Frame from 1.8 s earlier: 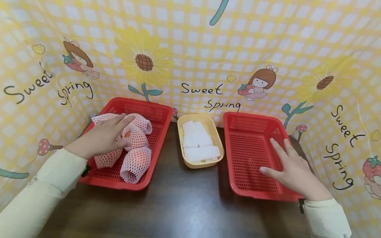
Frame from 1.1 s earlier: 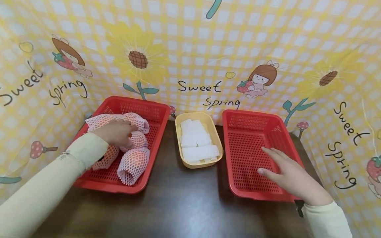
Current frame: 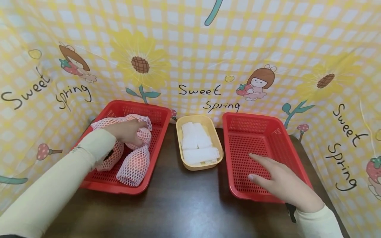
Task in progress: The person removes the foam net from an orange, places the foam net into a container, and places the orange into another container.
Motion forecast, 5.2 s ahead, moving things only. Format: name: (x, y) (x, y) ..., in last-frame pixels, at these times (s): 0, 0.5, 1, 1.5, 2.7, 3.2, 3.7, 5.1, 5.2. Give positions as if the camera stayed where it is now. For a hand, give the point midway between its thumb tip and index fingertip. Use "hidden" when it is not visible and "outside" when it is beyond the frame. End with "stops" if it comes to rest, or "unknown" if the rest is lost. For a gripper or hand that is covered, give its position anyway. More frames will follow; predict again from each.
orange: (142, 136) (141, 134) (165, 157) (180, 170) (203, 166) (212, 164) (239, 119) (232, 131) (233, 131)
white foam net: (143, 136) (143, 135) (167, 158) (184, 172) (198, 167) (190, 163) (171, 167) (167, 172) (167, 172)
left hand: (142, 136) (143, 133) (166, 157) (179, 170) (178, 162) (168, 158) (152, 161) (148, 165) (148, 166)
right hand: (240, 164) (231, 169) (201, 178) (201, 170) (197, 160) (207, 151) (233, 110) (224, 129) (224, 128)

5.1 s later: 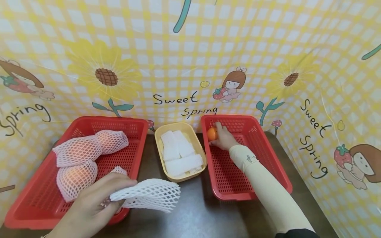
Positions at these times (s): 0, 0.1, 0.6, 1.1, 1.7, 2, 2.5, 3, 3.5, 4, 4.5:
white foam net: (149, 194) (149, 195) (150, 197) (162, 188) (172, 147) (172, 131) (174, 140) (175, 144) (175, 144) (167, 151) (167, 151)
left hand: (126, 191) (126, 191) (131, 180) (150, 154) (151, 123) (159, 118) (161, 130) (162, 140) (163, 142) (155, 124) (82, 147)
right hand: (205, 133) (205, 132) (205, 124) (176, 161) (171, 135) (171, 121) (175, 130) (174, 138) (174, 138) (165, 125) (159, 138)

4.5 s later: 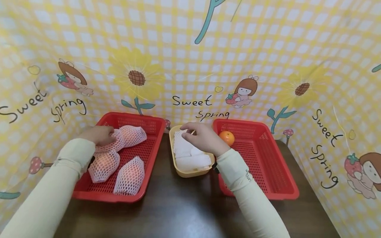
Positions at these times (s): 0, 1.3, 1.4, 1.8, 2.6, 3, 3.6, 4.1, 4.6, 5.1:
orange: (111, 140) (115, 128) (123, 128) (155, 142) (174, 148) (181, 148) (197, 149) (223, 137) (250, 114) (236, 134)
white foam net: (111, 141) (116, 128) (124, 128) (157, 142) (172, 149) (175, 150) (166, 146) (158, 146) (152, 146) (151, 147)
left hand: (109, 137) (115, 123) (123, 124) (151, 140) (164, 151) (163, 152) (148, 145) (142, 144) (140, 143) (138, 144)
right hand: (175, 132) (175, 138) (174, 139) (169, 140) (174, 143) (177, 146) (190, 143) (218, 131) (246, 107) (227, 132)

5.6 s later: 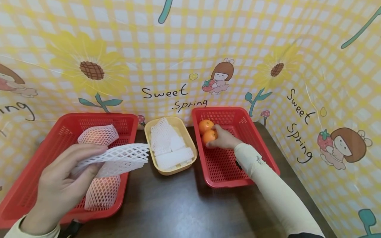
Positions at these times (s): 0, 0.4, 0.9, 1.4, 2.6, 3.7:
white foam net: (117, 159) (121, 160) (122, 166) (137, 189) (201, 134) (174, 151)
left hand: (101, 158) (105, 158) (107, 160) (126, 165) (166, 165) (153, 140)
right hand: (202, 136) (202, 139) (201, 137) (192, 134) (199, 137) (176, 151)

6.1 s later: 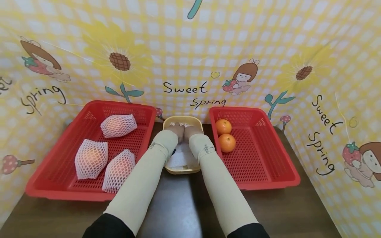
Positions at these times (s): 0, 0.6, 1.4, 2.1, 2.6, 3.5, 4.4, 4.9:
white foam net: (184, 142) (183, 141) (188, 136) stops
orange: (120, 170) (120, 170) (125, 160) (129, 153) (122, 137) (154, 155) (178, 156) (190, 145)
white foam net: (119, 171) (119, 171) (126, 161) (130, 153) (127, 138) (159, 155) (170, 158) (160, 180)
right hand: (179, 134) (187, 126) (174, 125) (177, 134) (164, 142) (169, 150) (172, 153) (186, 141)

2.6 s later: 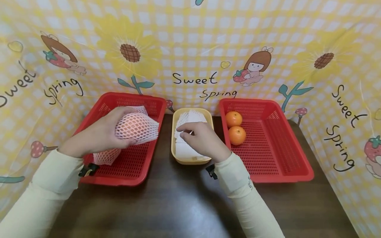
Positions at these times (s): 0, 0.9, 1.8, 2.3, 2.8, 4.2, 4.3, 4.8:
orange: (132, 128) (161, 144) (184, 146) (196, 136) (212, 122) (239, 143) (238, 145) (237, 151)
white foam net: (136, 128) (166, 145) (176, 147) (167, 169) (165, 187) (164, 195) stops
left hand: (132, 128) (160, 144) (160, 152) (156, 172) (154, 183) (156, 188) stops
right hand: (172, 132) (176, 140) (179, 143) (193, 131) (207, 116) (228, 143) (227, 146) (227, 152)

